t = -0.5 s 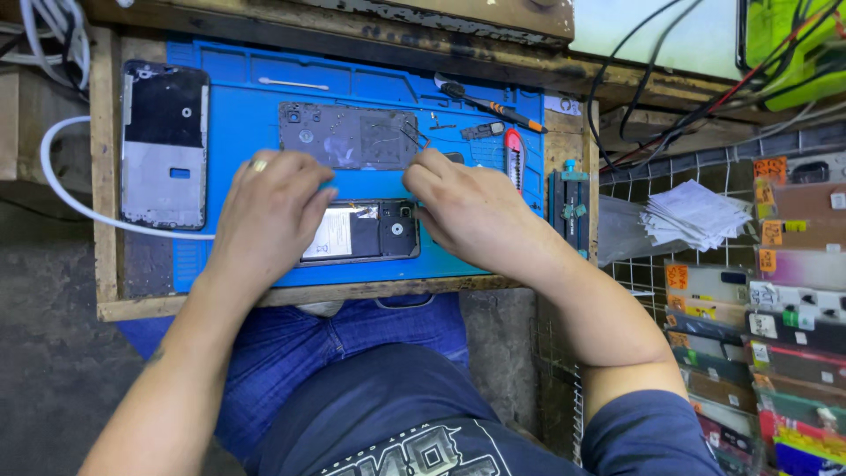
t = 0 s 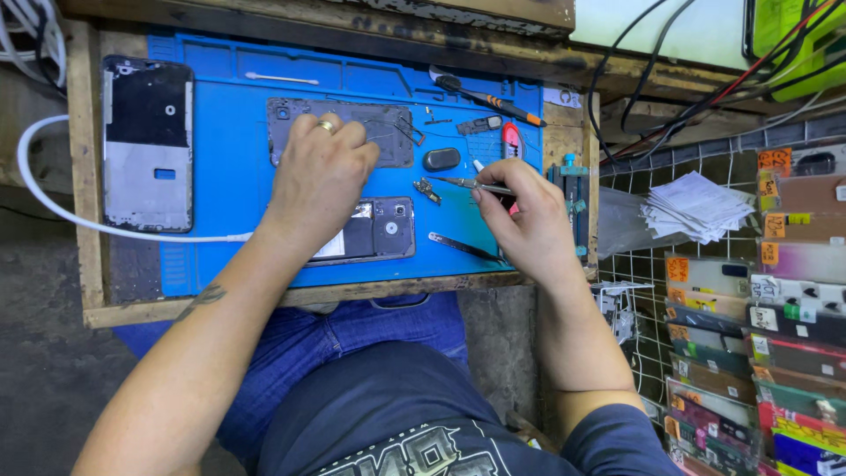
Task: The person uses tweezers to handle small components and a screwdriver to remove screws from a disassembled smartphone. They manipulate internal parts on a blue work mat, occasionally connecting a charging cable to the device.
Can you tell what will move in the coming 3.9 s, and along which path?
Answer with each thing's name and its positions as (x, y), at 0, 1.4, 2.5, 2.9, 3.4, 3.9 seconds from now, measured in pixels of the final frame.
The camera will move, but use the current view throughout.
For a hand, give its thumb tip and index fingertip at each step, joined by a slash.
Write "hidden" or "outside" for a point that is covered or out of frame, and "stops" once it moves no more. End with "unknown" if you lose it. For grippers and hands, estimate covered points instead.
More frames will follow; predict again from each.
slim gray metal precision screwdriver: (486, 186) (382, 212) (333, 222) (314, 220) (303, 226) hidden
left hand: (367, 162)/(363, 170) (285, 238)/(292, 245) (281, 239)/(281, 235) (271, 245)/(286, 224) (267, 250)/(279, 223) (280, 268)/(249, 226)
right hand: (477, 191)/(483, 180) (381, 226)/(410, 186) (334, 235)/(342, 194) (309, 227)/(306, 205) (299, 234)/(295, 214) (283, 236)/(288, 221)

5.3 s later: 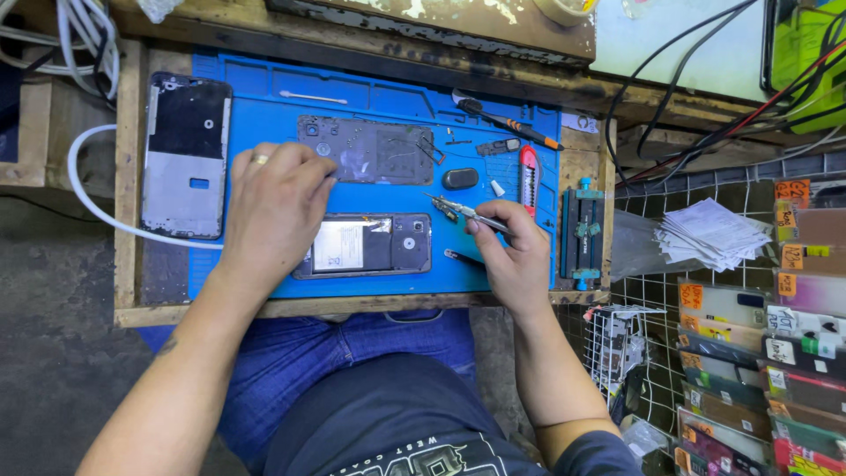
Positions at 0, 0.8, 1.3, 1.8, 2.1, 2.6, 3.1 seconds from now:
slim gray metal precision screwdriver: (476, 217) (507, 218) (440, 214) (389, 219) (383, 218) (388, 216) (382, 202)
left hand: (332, 183)/(333, 170) (387, 164)/(376, 166) (356, 230)/(355, 230) (307, 240)/(308, 238) (312, 240)/(310, 235) (316, 241)/(313, 236) (314, 235)/(307, 231)
right hand: (474, 223)/(479, 212) (498, 222)/(513, 214) (425, 228)/(471, 189) (381, 231)/(419, 185) (378, 231)/(410, 183) (383, 231)/(414, 180) (367, 222)/(391, 166)

